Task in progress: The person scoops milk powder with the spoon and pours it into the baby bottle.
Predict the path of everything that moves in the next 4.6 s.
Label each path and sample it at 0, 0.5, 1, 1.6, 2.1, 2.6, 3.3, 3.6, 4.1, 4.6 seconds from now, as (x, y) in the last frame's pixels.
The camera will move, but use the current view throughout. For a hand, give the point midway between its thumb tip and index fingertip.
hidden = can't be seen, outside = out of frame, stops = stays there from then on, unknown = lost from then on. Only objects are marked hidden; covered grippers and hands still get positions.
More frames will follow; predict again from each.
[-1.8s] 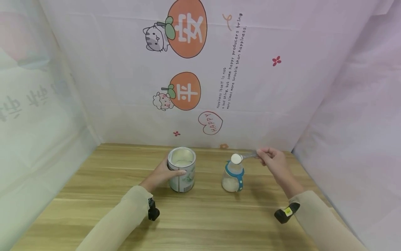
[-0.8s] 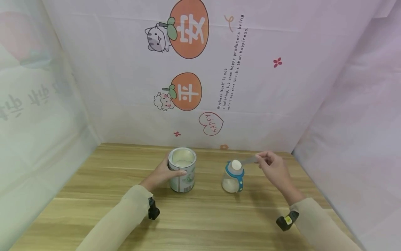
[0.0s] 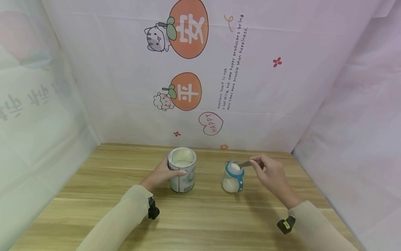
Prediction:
metal measuring spoon: (242, 165) (242, 167) (241, 167) (243, 165) (243, 163) (242, 161) (238, 157) (232, 156) (219, 150) (205, 148)
right hand: (256, 162) (252, 168) (250, 171) (253, 167) (257, 161) (260, 158) (255, 153) (249, 151) (237, 147) (221, 144)

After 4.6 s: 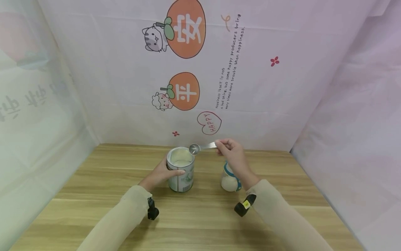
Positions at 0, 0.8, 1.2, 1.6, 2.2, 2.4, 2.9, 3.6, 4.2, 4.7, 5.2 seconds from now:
metal measuring spoon: (203, 147) (189, 153) (186, 157) (185, 157) (183, 160) (182, 161) (181, 164) (180, 164) (179, 161) (182, 161) (184, 160)
right hand: (220, 143) (202, 146) (195, 150) (191, 151) (187, 155) (186, 156) (184, 160) (182, 161) (183, 157) (188, 155) (193, 152)

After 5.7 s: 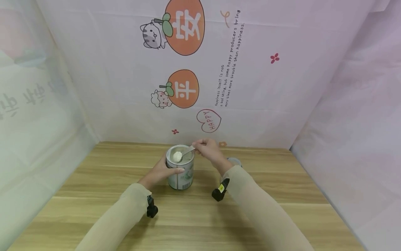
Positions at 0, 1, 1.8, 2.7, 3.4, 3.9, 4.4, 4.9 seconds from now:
metal measuring spoon: (185, 153) (186, 155) (190, 149) (200, 147) (216, 147) (232, 149) (242, 154) (242, 158)
right hand: (197, 146) (199, 146) (205, 140) (216, 138) (233, 139) (248, 142) (259, 148) (259, 151)

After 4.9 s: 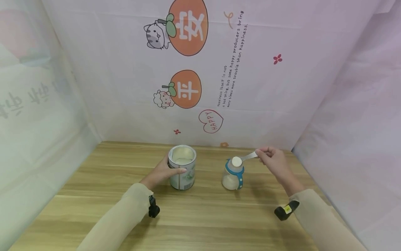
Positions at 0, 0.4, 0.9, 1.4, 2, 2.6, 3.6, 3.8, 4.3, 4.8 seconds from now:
metal measuring spoon: (244, 158) (242, 161) (241, 163) (241, 164) (242, 163) (243, 161) (243, 155) (241, 155) (230, 152) (215, 149)
right hand: (261, 152) (257, 155) (254, 158) (251, 163) (249, 166) (252, 161) (260, 150) (258, 149) (246, 146) (231, 142)

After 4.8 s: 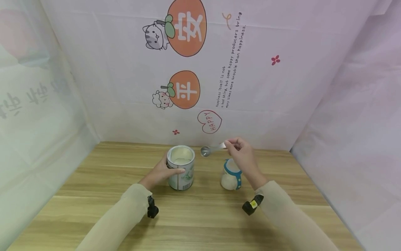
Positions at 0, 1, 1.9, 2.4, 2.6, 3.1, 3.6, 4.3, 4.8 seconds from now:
metal measuring spoon: (213, 149) (189, 152) (182, 158) (180, 160) (179, 162) (177, 162) (177, 161) (178, 160) (181, 158)
right hand: (229, 142) (202, 144) (187, 151) (185, 153) (183, 155) (181, 157) (180, 157) (181, 156) (189, 149)

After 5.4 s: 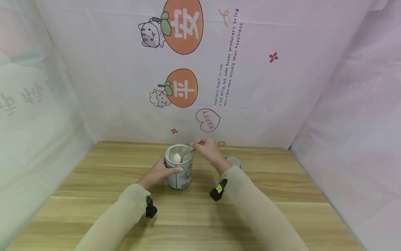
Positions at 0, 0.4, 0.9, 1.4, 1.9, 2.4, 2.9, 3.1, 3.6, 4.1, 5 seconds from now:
metal measuring spoon: (184, 155) (185, 154) (186, 153) (186, 153) (187, 150) (191, 148) (200, 145) (203, 146) (217, 148) (232, 149) (240, 155)
right hand: (195, 145) (198, 145) (199, 144) (199, 144) (201, 143) (207, 139) (216, 137) (220, 138) (233, 141) (248, 143) (255, 148)

